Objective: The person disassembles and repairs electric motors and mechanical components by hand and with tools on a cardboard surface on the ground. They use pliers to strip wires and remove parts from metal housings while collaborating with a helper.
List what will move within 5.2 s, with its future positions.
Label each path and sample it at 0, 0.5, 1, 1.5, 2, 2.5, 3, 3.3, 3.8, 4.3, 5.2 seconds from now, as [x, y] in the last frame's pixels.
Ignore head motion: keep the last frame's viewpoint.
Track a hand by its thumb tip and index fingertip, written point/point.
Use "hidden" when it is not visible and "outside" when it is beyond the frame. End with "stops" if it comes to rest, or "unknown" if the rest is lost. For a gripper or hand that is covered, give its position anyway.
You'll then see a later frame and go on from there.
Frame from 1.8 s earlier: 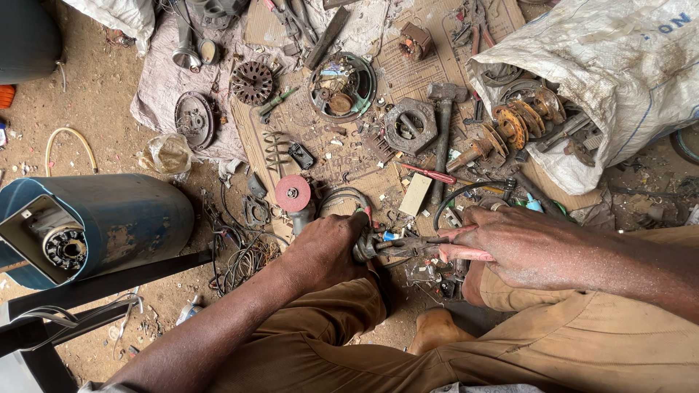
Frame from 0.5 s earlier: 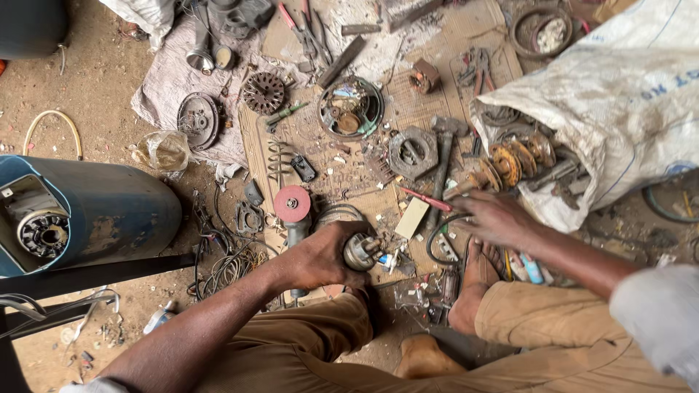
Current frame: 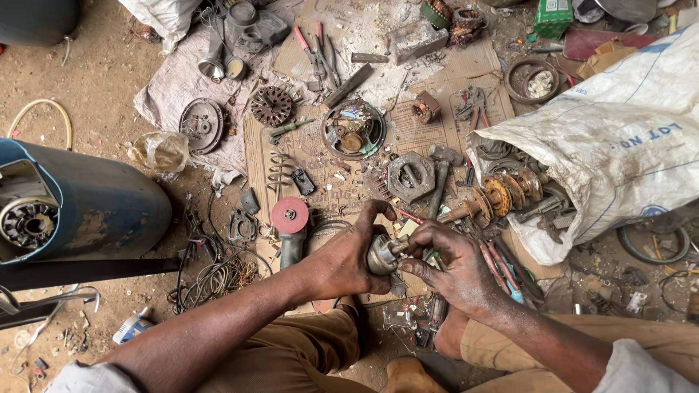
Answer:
small cylindrical metal motor part: [382, 255] [382, 253] [363, 237] [345, 238] [332, 285] [340, 286] [340, 290] [338, 295] [346, 304] [346, 312] [344, 319]
pliers with pink-red handles: [495, 263] [495, 263] [493, 271] [461, 209] [402, 307] [405, 319] [402, 315] [402, 314] [417, 317] [414, 318] [414, 329]
left hand: [391, 287]/[389, 210] [393, 284]/[373, 188] [372, 268]/[370, 230] [362, 269]/[349, 214] [350, 303]/[321, 240] [353, 309]/[330, 253] [355, 311]/[328, 249] [345, 315]/[332, 256] [348, 338]/[336, 261] [347, 345]/[325, 241] [346, 348]/[350, 312]
right hand: [403, 270]/[411, 253] [405, 264]/[409, 249] [480, 274]/[497, 257] [476, 248]/[486, 249] [425, 342]/[413, 318] [414, 351]/[404, 328] [419, 346]/[407, 325] [429, 341]/[409, 318] [454, 346]/[432, 331] [444, 344]/[435, 329] [473, 349]/[452, 333]

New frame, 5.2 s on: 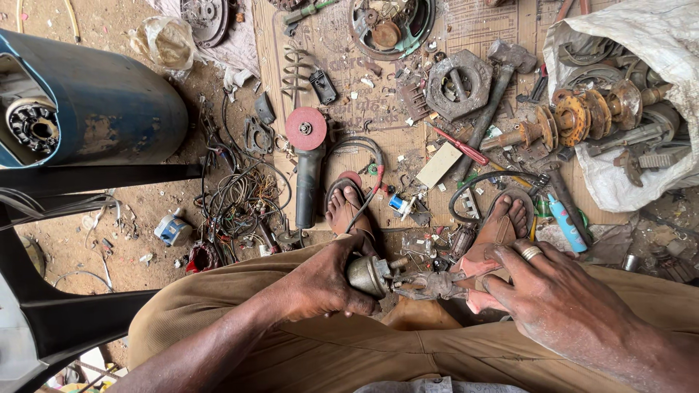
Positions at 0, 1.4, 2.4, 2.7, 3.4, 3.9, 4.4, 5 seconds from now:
left hand: [370, 313]/[376, 265] [372, 303]/[376, 241] [369, 294]/[379, 247] [369, 305]/[379, 244] [366, 303]/[371, 242] [366, 300]/[375, 239] [367, 300]/[377, 250] [371, 308]/[380, 246]
right hand: [521, 308]/[497, 287] [497, 307]/[470, 300] [507, 322]/[469, 307] [521, 308]/[480, 301] [506, 310]/[473, 297] [512, 306]/[486, 285] [515, 301]/[471, 294] [507, 299]/[474, 287]

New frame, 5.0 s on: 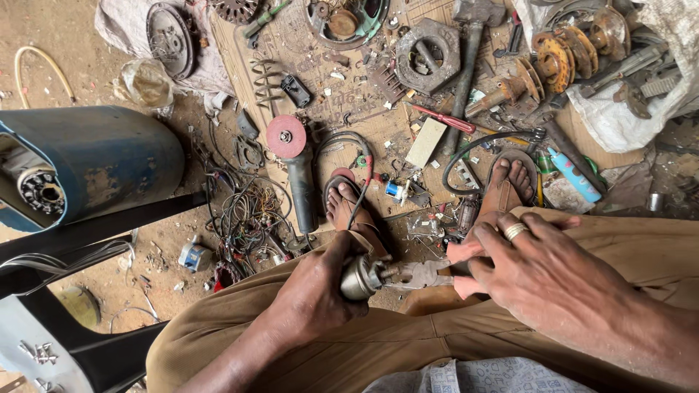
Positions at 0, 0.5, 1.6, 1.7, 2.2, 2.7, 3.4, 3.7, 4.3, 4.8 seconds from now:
left hand: [363, 308]/[359, 245] [359, 307]/[355, 254] [353, 294]/[351, 247] [354, 295]/[352, 249] [355, 297]/[351, 250] [360, 308]/[356, 252] [359, 301]/[358, 248] [356, 292]/[358, 247] stops
right hand: [501, 271]/[468, 265] [507, 278]/[468, 279] [494, 285]/[456, 279] [490, 285]/[453, 279] [508, 282]/[459, 278] [502, 274]/[461, 267] [492, 269]/[455, 265] [486, 293]/[457, 283] [486, 294]/[457, 284] [494, 274]/[453, 269]

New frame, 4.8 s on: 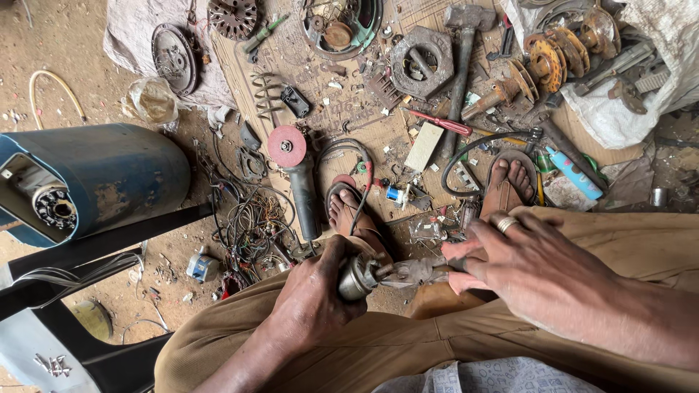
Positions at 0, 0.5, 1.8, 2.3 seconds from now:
right hand: [493, 274]/[452, 271] [489, 296]/[451, 286] [500, 279]/[459, 269] [481, 288]/[446, 281]

